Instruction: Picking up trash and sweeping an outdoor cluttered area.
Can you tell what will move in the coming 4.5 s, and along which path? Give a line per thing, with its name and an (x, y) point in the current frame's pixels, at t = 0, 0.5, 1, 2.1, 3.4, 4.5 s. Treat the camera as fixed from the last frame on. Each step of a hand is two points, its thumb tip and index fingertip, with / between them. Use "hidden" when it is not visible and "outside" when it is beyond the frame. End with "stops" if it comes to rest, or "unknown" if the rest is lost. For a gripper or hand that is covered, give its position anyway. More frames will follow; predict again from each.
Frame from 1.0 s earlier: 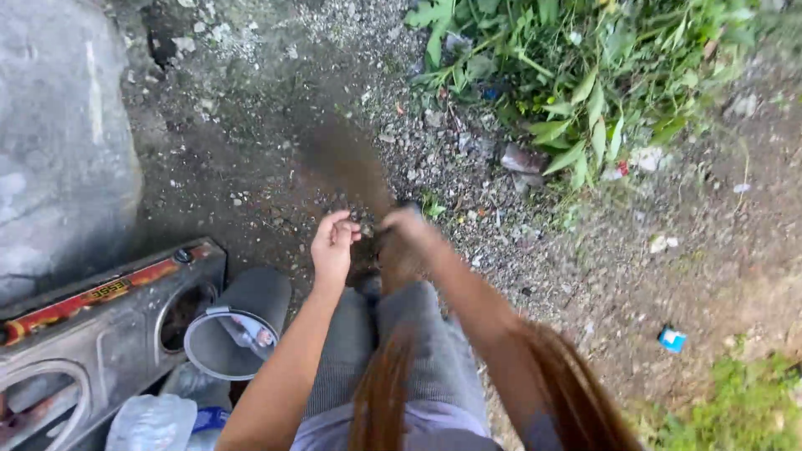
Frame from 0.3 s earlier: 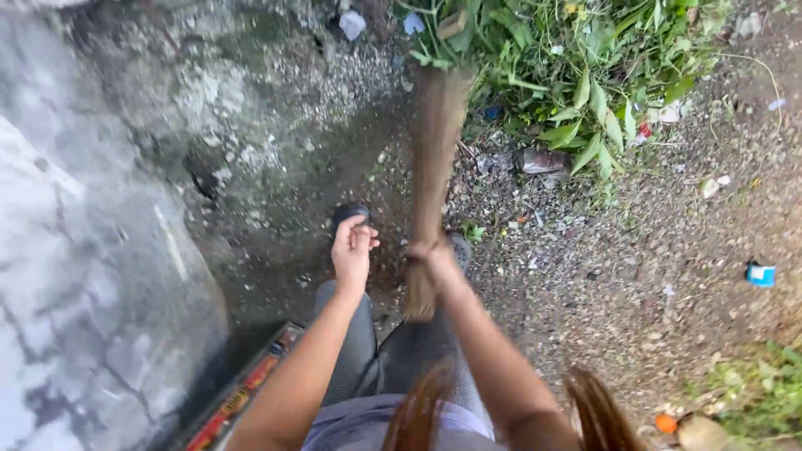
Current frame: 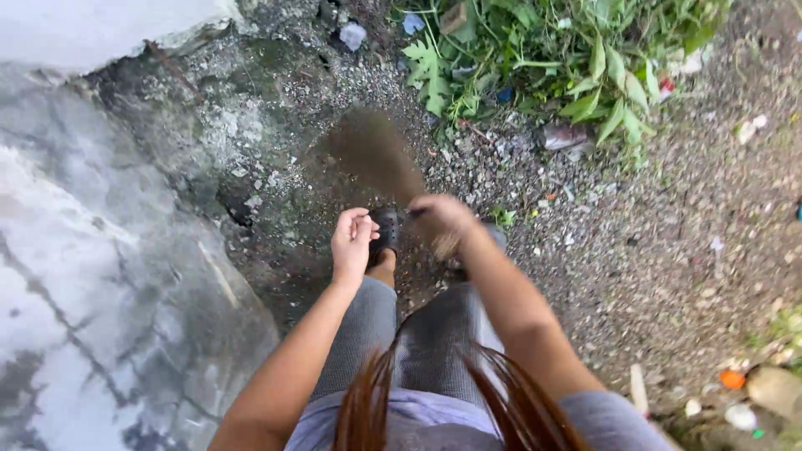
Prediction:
brown stick broom: (393, 178) (491, 308) (526, 233) (532, 288) (511, 296) (507, 305)
small green weed sprig: (504, 218) (504, 218) (504, 218) (520, 202) (469, 249) (467, 245)
left hand: (368, 221)/(368, 215) (456, 276)/(458, 269) (456, 296)/(456, 294) (512, 221)/(508, 218) (481, 277)/(482, 267) (481, 274)/(478, 270)
right hand: (420, 207)/(418, 218) (475, 369)/(478, 350) (494, 291)/(491, 282) (497, 293)/(517, 299) (491, 295)/(502, 297) (489, 307)/(499, 307)

